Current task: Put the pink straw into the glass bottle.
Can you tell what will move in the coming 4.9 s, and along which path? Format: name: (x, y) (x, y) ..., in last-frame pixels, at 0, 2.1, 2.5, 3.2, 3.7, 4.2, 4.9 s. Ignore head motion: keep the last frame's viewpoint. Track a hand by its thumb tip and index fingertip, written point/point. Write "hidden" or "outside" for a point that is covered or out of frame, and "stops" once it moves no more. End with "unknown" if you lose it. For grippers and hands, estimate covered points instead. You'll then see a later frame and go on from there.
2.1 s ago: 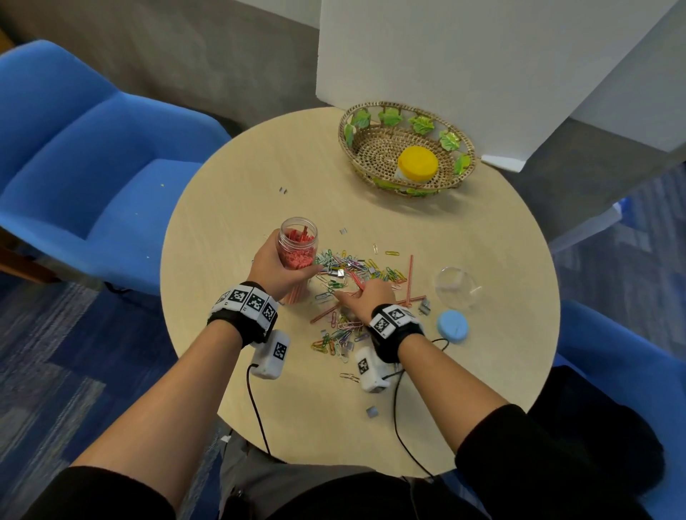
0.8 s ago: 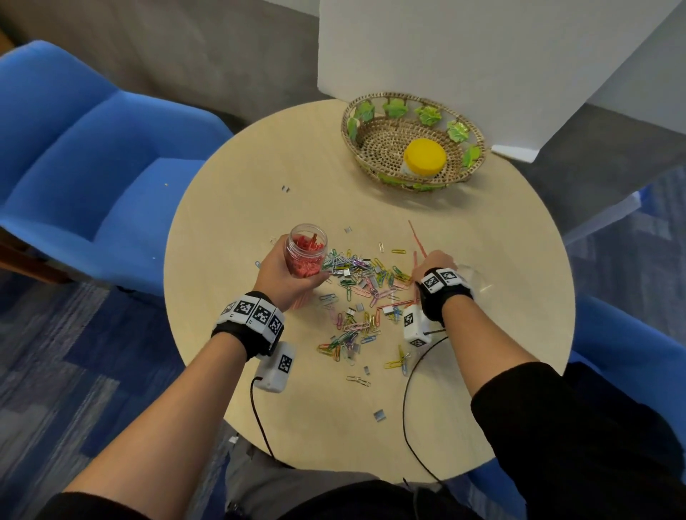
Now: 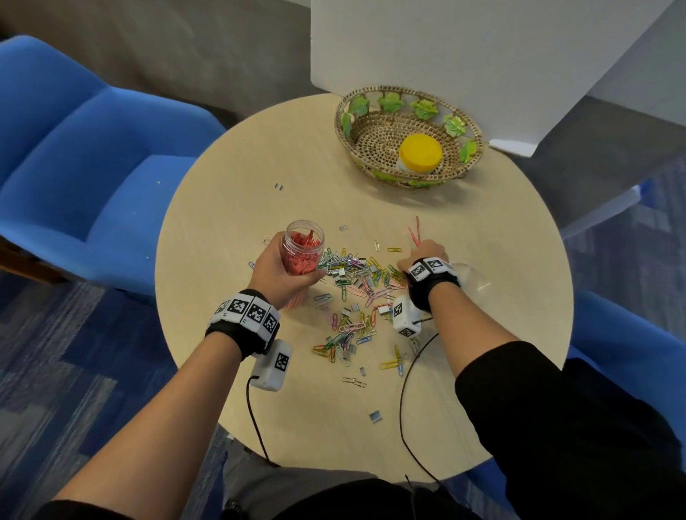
clear bottle of pink straws: (300, 259) (312, 252) (349, 255) (362, 250) (346, 265) (335, 257) (346, 243)
bunch of pink straws: (416, 237) (419, 229) (467, 190) (432, 212) (391, 237) (376, 228) (386, 211)
left hand: (324, 274)/(303, 243) (332, 268)/(313, 237) (373, 280)/(355, 236) (393, 280)/(369, 230) (377, 300)/(362, 241) (366, 291)/(352, 231) (373, 276)/(360, 223)
right hand: (402, 264)/(413, 267) (410, 244)/(416, 244) (455, 167)/(458, 176) (402, 215)/(400, 213) (366, 250)/(369, 243) (351, 243)/(354, 239) (365, 224)/(376, 207)

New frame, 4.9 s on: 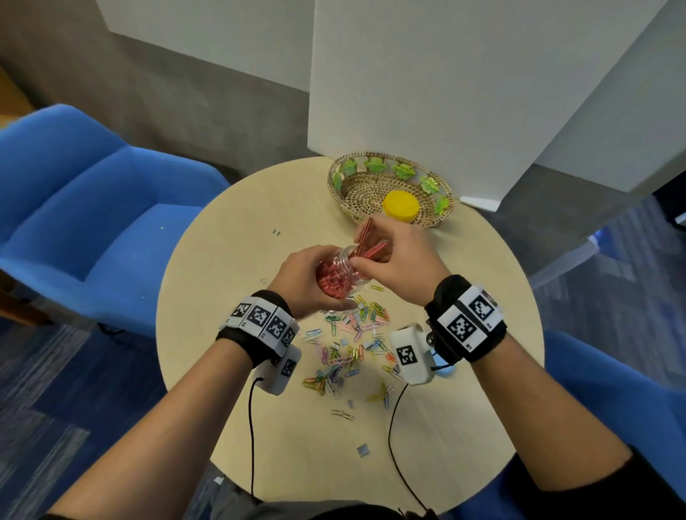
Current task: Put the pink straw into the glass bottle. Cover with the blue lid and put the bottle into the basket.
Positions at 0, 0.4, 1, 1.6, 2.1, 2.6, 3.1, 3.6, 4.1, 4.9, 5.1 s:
clear bottle of pink straws: (337, 277) (340, 266) (357, 278) (373, 309) (355, 316) (366, 326) (363, 315) (359, 302) (367, 305) (348, 231) (366, 179)
blue lid: (446, 369) (446, 369) (446, 369) (446, 369) (436, 360) (407, 304) (400, 306) (392, 291) (399, 295) (378, 193) (389, 142)
left hand: (359, 305)/(348, 260) (364, 293)/(353, 252) (377, 304)/(370, 260) (390, 336)/(385, 293) (386, 330)/(372, 295) (376, 355)/(371, 317) (378, 343)/(374, 310) (373, 331)/(365, 301) (379, 332)/(371, 304) (344, 265)/(319, 218) (271, 258)/(248, 235)
right hand: (352, 259)/(361, 245) (371, 254)/(368, 256) (367, 264)/(368, 271) (407, 300)/(389, 294) (423, 368)/(434, 345) (406, 325)/(397, 289) (394, 268)/(406, 314) (398, 313)/(392, 274) (404, 269)/(414, 303) (360, 188)/(371, 187) (370, 140)/(384, 135)

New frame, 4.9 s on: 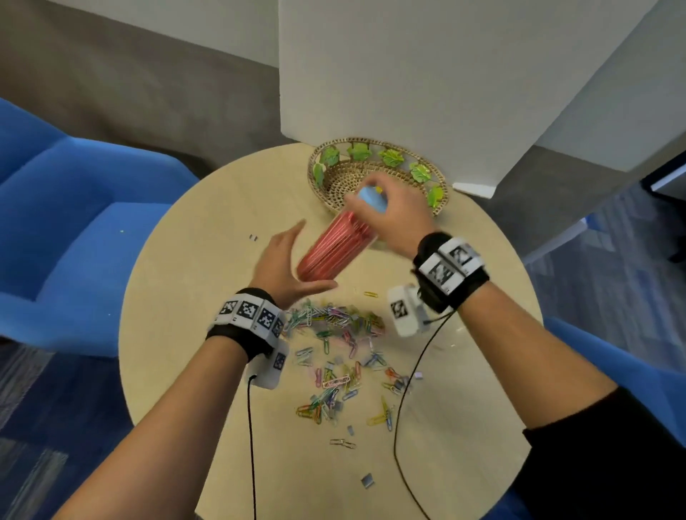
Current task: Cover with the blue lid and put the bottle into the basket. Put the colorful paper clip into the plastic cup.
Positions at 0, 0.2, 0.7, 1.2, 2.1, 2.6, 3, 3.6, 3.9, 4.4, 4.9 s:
clear bottle of pink straws: (338, 243) (354, 178) (358, 180) stops
blue lid: (371, 199) (381, 134) (367, 142) (370, 150) stops
clear plastic cup: (441, 322) (441, 322) (441, 322) (441, 322) (366, 303) (312, 313) (310, 327) (274, 319) (284, 303) (269, 292) (293, 308)
pile of colorful paper clips: (341, 354) (341, 354) (341, 354) (341, 354) (341, 354) (341, 354) (341, 354) (341, 354) (345, 350) (326, 327) (335, 331)
left hand: (335, 282)/(302, 226) (250, 271)/(220, 245) (244, 296)/(215, 264) (245, 295)/(215, 265) (373, 306)/(361, 284) (319, 309)/(312, 295) (313, 326)/(302, 314) (262, 319)/(254, 306) (270, 299)/(267, 285) (249, 283)/(249, 272) (276, 289)/(279, 278)
right hand: (350, 195)/(362, 192) (358, 133)/(374, 124) (352, 147)/(364, 136) (449, 247)/(453, 242) (393, 315)/(390, 298) (377, 456)/(403, 376) (370, 421)/(381, 407) (378, 432)/(400, 368) (355, 392)/(393, 347) (326, 343)/(349, 313) (350, 333)/(350, 333)

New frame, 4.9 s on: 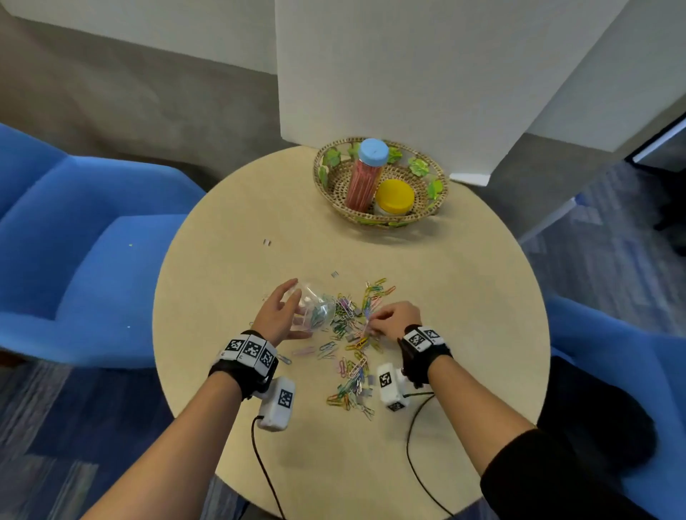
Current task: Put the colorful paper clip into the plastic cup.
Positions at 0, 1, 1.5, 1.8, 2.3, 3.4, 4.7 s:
clear plastic cup: (312, 306) (289, 304) (309, 310) (326, 309) (325, 315) (321, 316) (311, 308)
pile of colorful paper clips: (353, 324) (323, 318) (345, 332) (347, 335) (345, 339) (333, 331) (318, 313)
left hand: (300, 290)/(300, 280) (272, 295)/(274, 287) (294, 294)/(296, 286) (302, 297)/(307, 289) (300, 307)/(308, 297) (298, 310)/(302, 298) (287, 311)/(288, 296)
right hand: (369, 325)/(369, 325) (346, 321)/(334, 306) (341, 299)/(342, 293) (340, 288)/(334, 283) (354, 305)/(356, 280) (326, 302)/(329, 295) (357, 325)/(358, 321)

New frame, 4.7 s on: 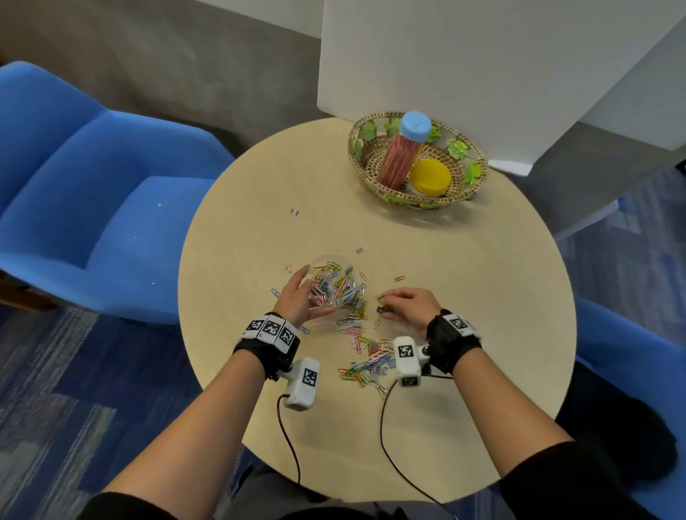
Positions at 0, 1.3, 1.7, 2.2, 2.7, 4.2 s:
clear plastic cup: (332, 282) (341, 280) (339, 280) (339, 285) (330, 291) (315, 278)
pile of colorful paper clips: (339, 288) (342, 286) (342, 285) (341, 289) (334, 295) (318, 279)
left hand: (310, 281)/(312, 267) (322, 279)/(327, 267) (321, 279)/(322, 266) (319, 282)/(324, 272) (312, 290)/(317, 280) (300, 281)/(300, 270)
right hand: (380, 303)/(380, 299) (379, 262)/(377, 260) (367, 285)/(369, 281) (384, 303)/(393, 287) (348, 373)/(360, 338) (335, 336)/(342, 296)

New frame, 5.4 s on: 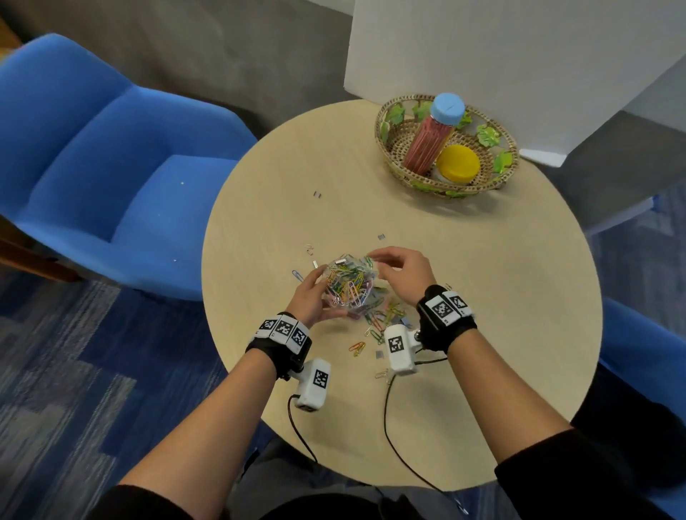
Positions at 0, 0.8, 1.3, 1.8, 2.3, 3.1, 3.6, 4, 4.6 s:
clear plastic cup: (348, 283) (302, 275) (332, 287) (345, 277) (309, 268) (332, 283) (353, 295) (368, 292) (335, 278)
pile of colorful paper clips: (349, 285) (303, 275) (335, 287) (345, 278) (309, 269) (333, 283) (353, 296) (368, 292) (336, 279)
left hand: (332, 279)/(332, 268) (281, 278)/(281, 264) (317, 285)/(314, 272) (324, 277)/(325, 264) (289, 265)/(291, 257) (316, 276)/(315, 268) (339, 288)/(336, 277) (351, 285)/(352, 273) (318, 281)/(316, 266)
right hand: (381, 265)/(369, 255) (349, 298)/(343, 292) (354, 270)/(355, 263) (380, 239)/(372, 234) (368, 287)/(341, 261) (385, 335)/(372, 298) (392, 284)/(392, 275) (391, 265)/(384, 255) (386, 340)/(392, 307)

